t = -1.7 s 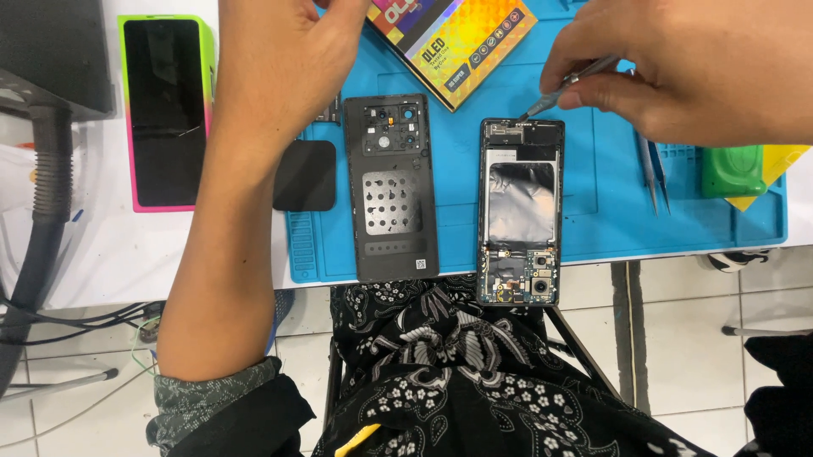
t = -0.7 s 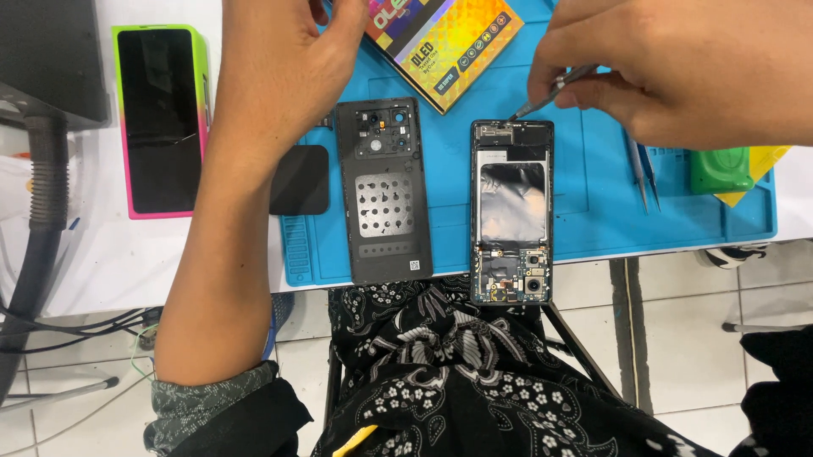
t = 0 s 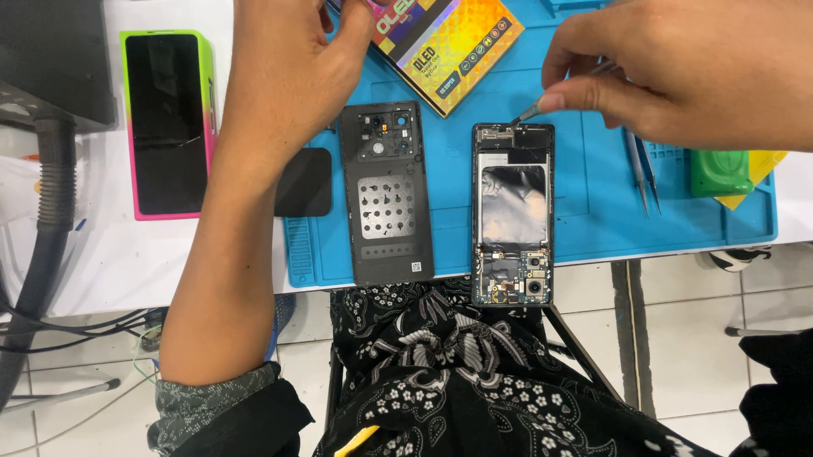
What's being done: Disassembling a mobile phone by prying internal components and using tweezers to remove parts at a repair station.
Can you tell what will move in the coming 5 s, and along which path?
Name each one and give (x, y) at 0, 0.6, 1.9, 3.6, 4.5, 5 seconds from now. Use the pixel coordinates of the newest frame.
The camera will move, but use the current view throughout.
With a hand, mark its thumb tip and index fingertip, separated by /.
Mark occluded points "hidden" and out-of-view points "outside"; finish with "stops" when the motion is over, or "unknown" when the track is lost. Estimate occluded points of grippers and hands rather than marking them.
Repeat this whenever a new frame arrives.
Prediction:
silver precision screwdriver: (569, 89) (578, 87) (599, 101) (589, 99) (603, 98) (609, 95)
left hand: outside/(342, 15) (383, 24)/(420, 16) (373, 162)/(387, 181) (373, 13)/(356, 64) (370, 26)/(398, 22) (402, 50)/(420, 58)
right hand: (558, 102)/(561, 80) (593, 84)/(573, 81) (604, 96)/(594, 100) (588, 115)/(584, 91) (598, 109)/(588, 96) (598, 125)/(585, 91)

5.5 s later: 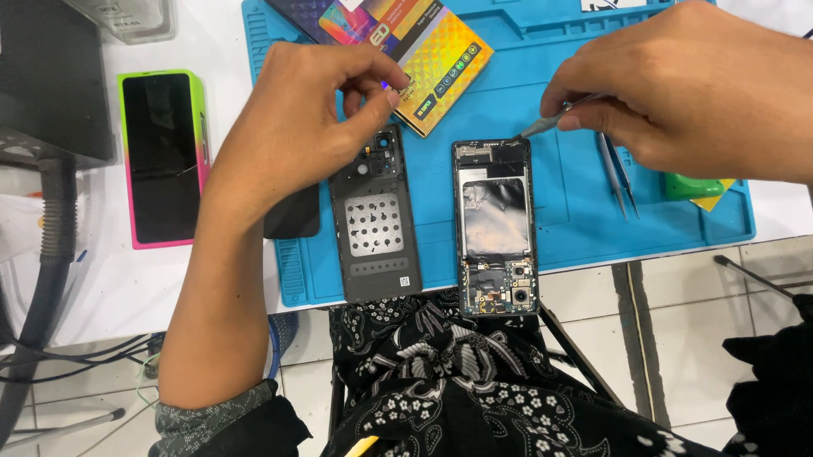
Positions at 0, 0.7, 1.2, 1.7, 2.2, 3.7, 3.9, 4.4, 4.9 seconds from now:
silver precision screwdriver: (569, 112) (570, 110) (603, 102) (604, 101) (582, 109) (594, 104) (593, 105) (593, 109) (564, 111)
left hand: (388, 98)/(401, 97) (445, 176)/(440, 172) (414, 178)/(355, 189) (405, 162)/(355, 204) (403, 75)/(345, 128) (401, 66)/(355, 117) (403, 67)/(355, 118) (403, 68)/(353, 119) (435, 167)/(432, 148)
right hand: (575, 115)/(555, 109) (574, 109)/(558, 104) (597, 107)/(601, 102) (593, 106)/(601, 96) (574, 115)/(575, 110) (593, 119)/(583, 95) (597, 123)/(582, 98) (605, 111)/(588, 102) (564, 112)/(543, 111)

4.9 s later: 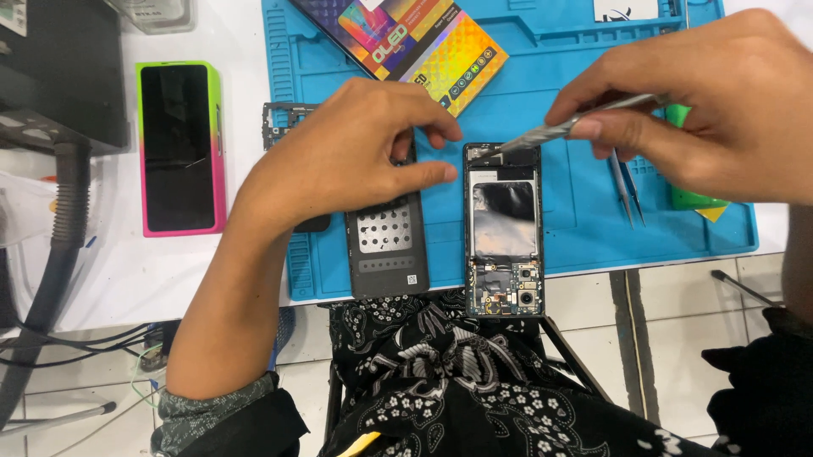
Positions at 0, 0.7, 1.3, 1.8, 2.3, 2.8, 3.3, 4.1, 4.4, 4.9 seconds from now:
silver precision screwdriver: (578, 123) (592, 130) (603, 136) (597, 140) (596, 140) (598, 138) (598, 141) (601, 138) (599, 137) (591, 129)
left hand: (450, 172)/(448, 153) (395, 185)/(397, 188) (419, 160)/(406, 147) (417, 129)/(412, 125) (414, 117)/(418, 118) (417, 117)/(418, 119) (416, 118)/(419, 120) (415, 118)/(419, 120) (415, 119)/(418, 120) (453, 173)/(461, 150)
right hand: (579, 124)/(557, 122) (594, 130)/(581, 132) (613, 128)/(604, 128) (586, 135)/(597, 130) (604, 137)/(585, 137) (596, 151)/(588, 128) (613, 140)/(589, 138) (616, 147)/(595, 137) (621, 136)/(594, 139) (604, 133)/(583, 129)

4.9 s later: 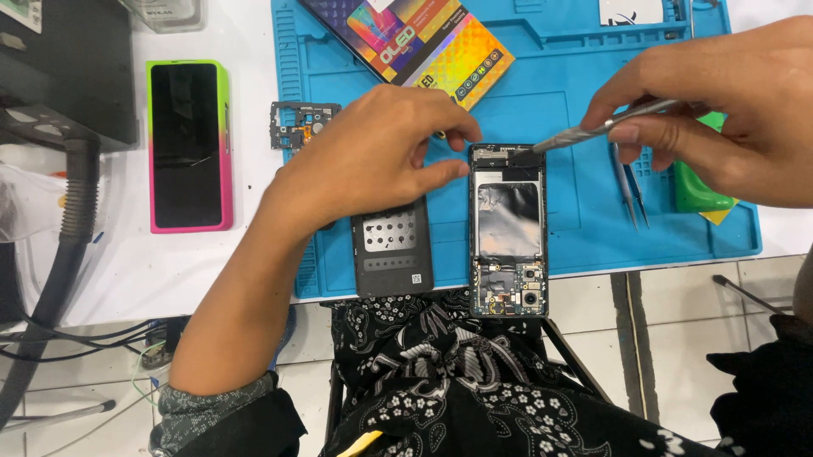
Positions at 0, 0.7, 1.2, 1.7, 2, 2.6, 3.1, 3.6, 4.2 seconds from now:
silver precision screwdriver: (600, 127) (589, 116) (552, 120) (538, 119) (526, 117) (523, 115) stops
left hand: (461, 169)/(469, 147) (397, 181)/(400, 198) (413, 173)/(404, 184) (411, 145)/(424, 147) (406, 120)/(430, 117) (410, 115)/(428, 112) stops
right hand: (612, 131)/(591, 127) (602, 115)/(589, 115) (563, 125)/(553, 115) (550, 123)/(534, 117) (506, 127)/(530, 112) (525, 122)/(527, 123) (519, 116)/(513, 110) (516, 126)/(505, 97) (520, 122)/(505, 103)

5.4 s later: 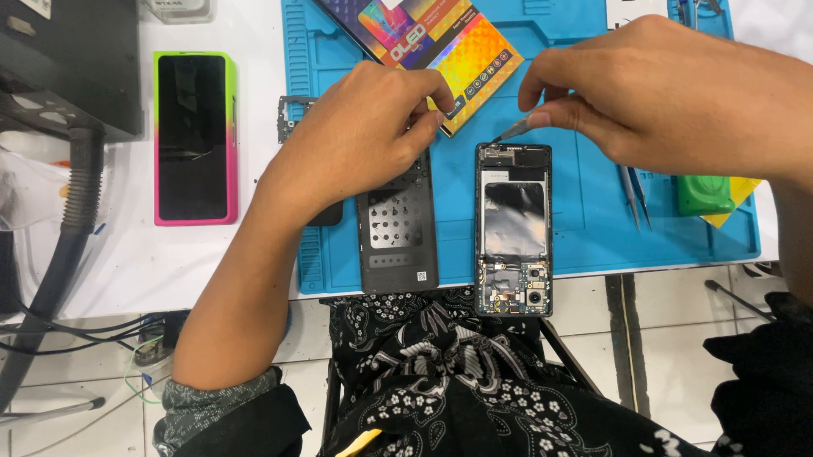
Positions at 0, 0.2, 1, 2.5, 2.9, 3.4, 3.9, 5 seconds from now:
silver precision screwdriver: (540, 116) (542, 115) (544, 114) (543, 125) (542, 127) (532, 134) stops
left hand: (428, 116)/(443, 114) (428, 116)/(442, 115) (431, 117)/(442, 117) (415, 173)/(419, 186) (434, 120)/(434, 132) (437, 103)/(438, 113) stops
right hand: (545, 121)/(536, 107) (536, 135)/(529, 105) (547, 138)/(534, 111) (557, 122)/(543, 123) (551, 127)/(540, 126) (534, 142)/(530, 145) (530, 146)/(518, 129) (530, 140)/(532, 131)

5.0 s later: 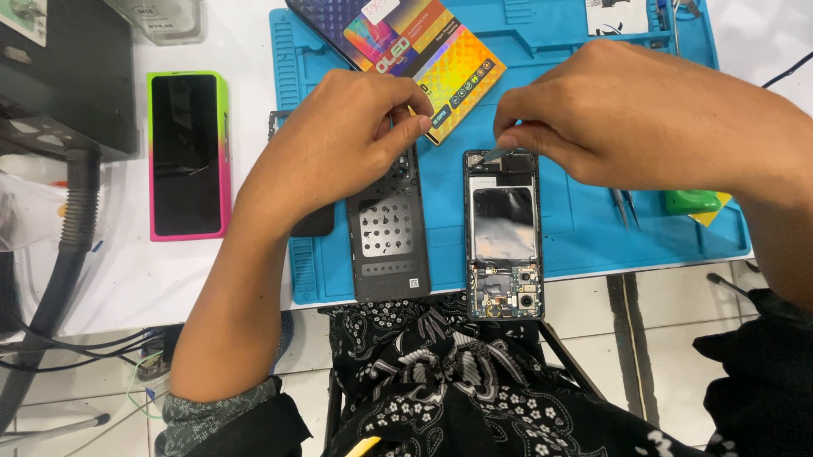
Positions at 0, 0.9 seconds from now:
right hand: (511, 148)/(514, 140) (529, 145)/(512, 146)

